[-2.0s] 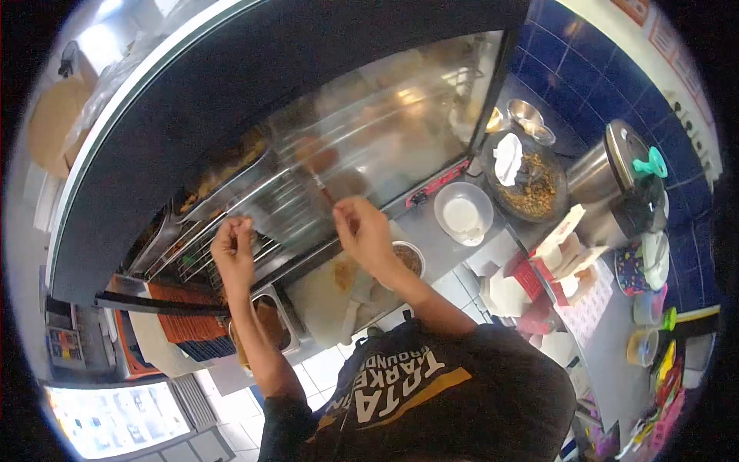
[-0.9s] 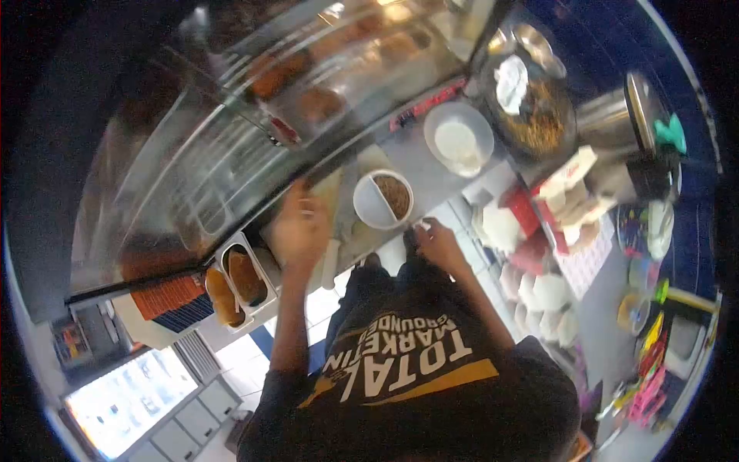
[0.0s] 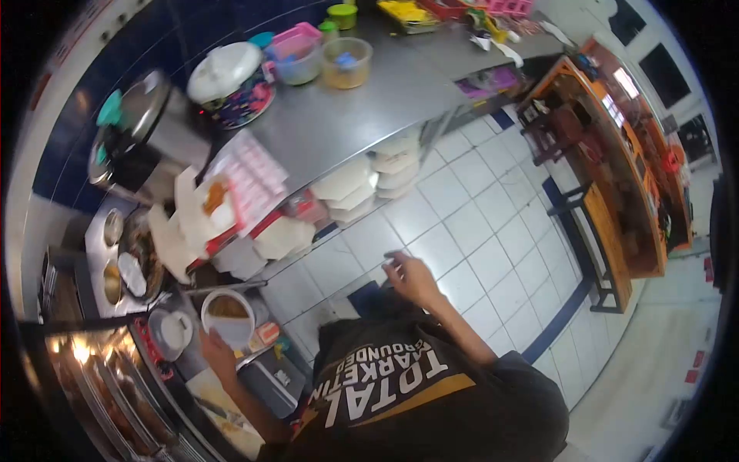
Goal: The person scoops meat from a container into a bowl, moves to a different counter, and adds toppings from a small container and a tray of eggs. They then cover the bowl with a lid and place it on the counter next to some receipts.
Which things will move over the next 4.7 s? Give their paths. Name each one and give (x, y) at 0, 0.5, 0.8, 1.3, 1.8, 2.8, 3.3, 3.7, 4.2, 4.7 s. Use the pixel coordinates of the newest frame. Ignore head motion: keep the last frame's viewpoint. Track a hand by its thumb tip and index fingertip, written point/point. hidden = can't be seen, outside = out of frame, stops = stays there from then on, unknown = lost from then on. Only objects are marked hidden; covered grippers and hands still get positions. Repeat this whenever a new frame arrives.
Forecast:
white divided bowl: (227, 319) (412, 107) (439, 61) (441, 38) (440, 38) (440, 38) (440, 38) (440, 37) (416, 54) (407, 53)
left hand: (211, 330)/(203, 324) (397, 103)/(392, 107) (430, 57)/(425, 60) (445, 40)/(441, 43) (507, 63)/(501, 58) (504, 61)/(501, 58) (431, 26)/(426, 24) (427, 35)/(425, 37) (419, 63)/(422, 65) (287, 21)/(270, 21)
right hand: (386, 269)/(387, 260) (669, 106)/(676, 98) (601, 9)/(609, 4) outside outside outside (498, 58)/(496, 55) (499, 58)/(497, 54) (459, 29)/(455, 27) (389, 9)/(384, 7)

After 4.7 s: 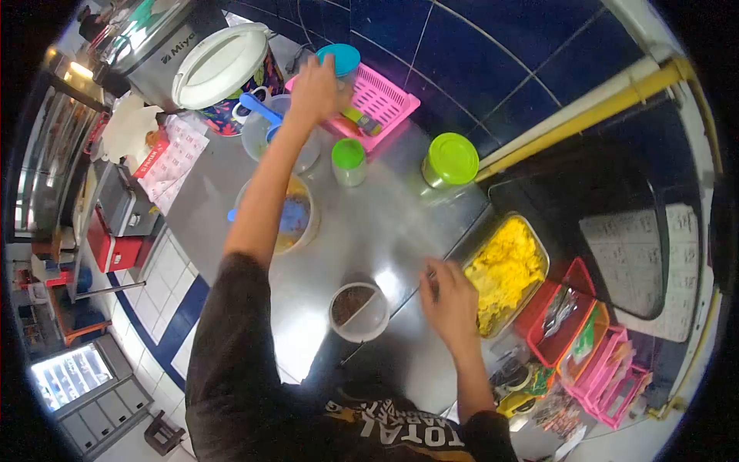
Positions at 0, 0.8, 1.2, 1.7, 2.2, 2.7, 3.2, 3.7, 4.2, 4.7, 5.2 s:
teal round lid: (337, 60) (404, 161) (397, 233) (398, 235) (400, 225) (344, 224) (337, 229) stops
clear jar of fried topping: (341, 83) (377, 188) (397, 249) (397, 251) (396, 243) (385, 232) stops
green and gray measuring spoon: (359, 119) (359, 119) (359, 119) (359, 119) (359, 119) (344, 110) (382, 109) (438, 233) (442, 237) (432, 275) (413, 297)
left hand: (350, 84)/(330, 59) (411, 199)/(401, 120) (395, 272)/(395, 209) (375, 265)/(394, 204) (388, 247)/(384, 201) (337, 244)/(322, 224) (327, 265)/(317, 253) (360, 262)/(350, 231) (335, 286)/(336, 278) (326, 295)/(329, 292) (315, 303)/(318, 298)
right hand: (428, 275)/(431, 263) (391, 239)/(440, 203) (374, 259)/(410, 231) (369, 259)/(404, 229) (370, 256)/(405, 229) (368, 123)/(376, 119) (382, 111)/(395, 101) (450, 233)/(459, 227) (463, 239)/(461, 240) (463, 283)/(452, 285) (436, 309)/(436, 303)

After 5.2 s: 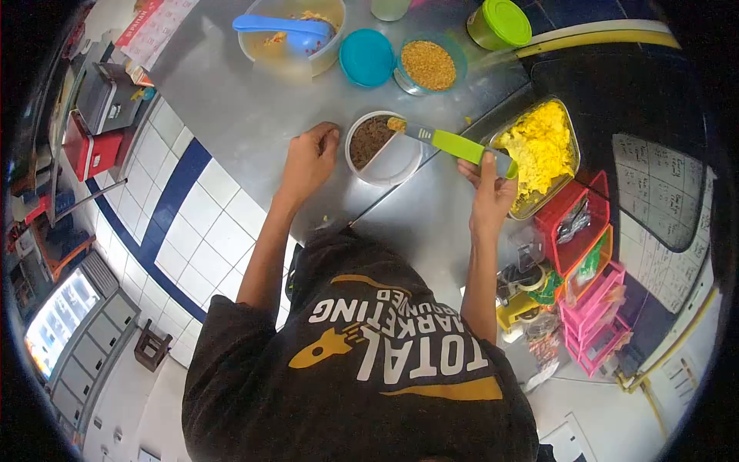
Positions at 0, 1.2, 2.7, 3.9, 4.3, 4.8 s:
green and gray measuring spoon: (454, 144) (449, 152) (488, 96) (442, 158) outside outside
left hand: (333, 134)/(337, 131) (330, 136)/(333, 132) (326, 133)/(329, 131) (324, 129)/(326, 125) (321, 119)/(330, 115) (346, 81)/(347, 84)
right hand: (489, 154)/(485, 151) (477, 170)/(491, 160) (524, 117)/(518, 113) (480, 179)/(487, 169) outside outside

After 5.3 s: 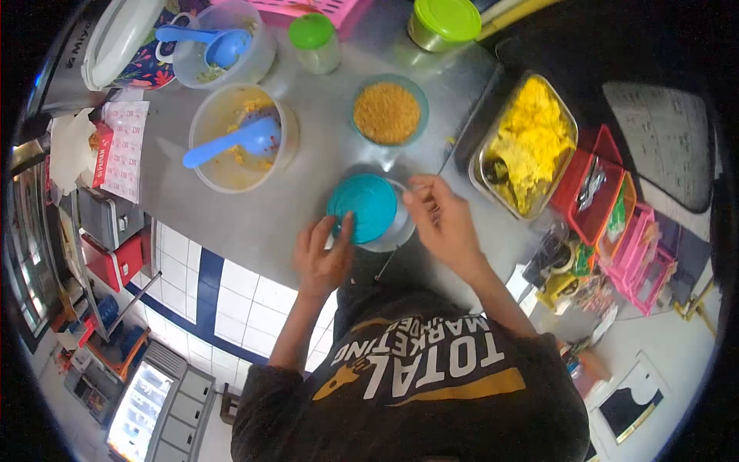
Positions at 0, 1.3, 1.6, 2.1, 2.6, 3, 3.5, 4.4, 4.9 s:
white divided bowl: (387, 219) (387, 219) (387, 219) (387, 219) (382, 217) (433, 234) (440, 241) stops
teal round lid: (363, 209) (403, 116) (404, 111) (391, 112) stops
clear jar of fried topping: (388, 112) (399, 127) (402, 126) (384, 122) stops
black serving spoon: (501, 178) (501, 178) (501, 178) (508, 173) (514, 169) (526, 137) (536, 153) (542, 145) (517, 160)
left hand: (343, 239)/(349, 215) (416, 144)/(431, 89) (416, 140)/(440, 89) (393, 152)/(398, 109) (358, 200)/(360, 194) (412, 232)/(410, 228) (478, 181)/(475, 167) (482, 176)/(475, 168) (485, 175)/(477, 167)
right hand: (407, 200)/(414, 187) (423, 120)/(431, 102) (428, 121)/(433, 105) (505, 162)/(508, 158) (521, 183)/(527, 183) (532, 165)/(539, 145) (537, 175)/(549, 162) (546, 175)/(557, 154) (527, 190)/(534, 166)

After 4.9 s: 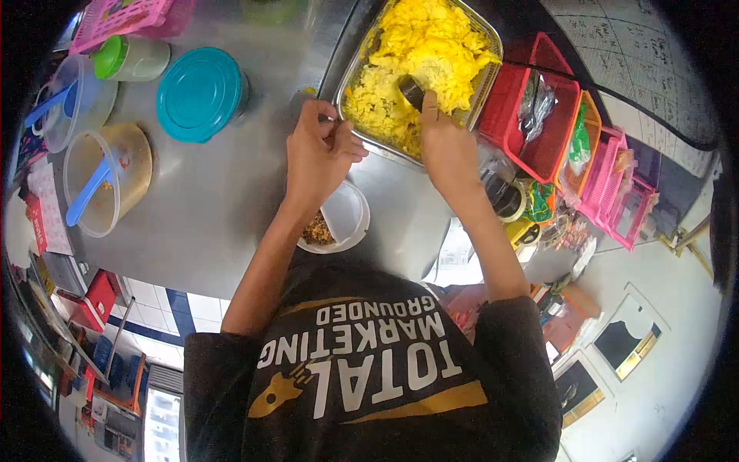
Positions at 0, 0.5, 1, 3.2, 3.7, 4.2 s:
black serving spoon: (412, 92) (426, 116) (349, 213) (416, 134) stops
small foil sachet: hidden hidden hidden hidden (462, 204) (379, 215)
curled paper receipt: (450, 256) (450, 256) (450, 256) (450, 256) (462, 268) (460, 259)
left hand: (351, 124)/(338, 117) (337, 127)/(330, 119) (259, 183)/(260, 175) unknown
right hand: (431, 127)/(435, 94) (438, 135)/(436, 145) (371, 240)/(365, 214) unknown

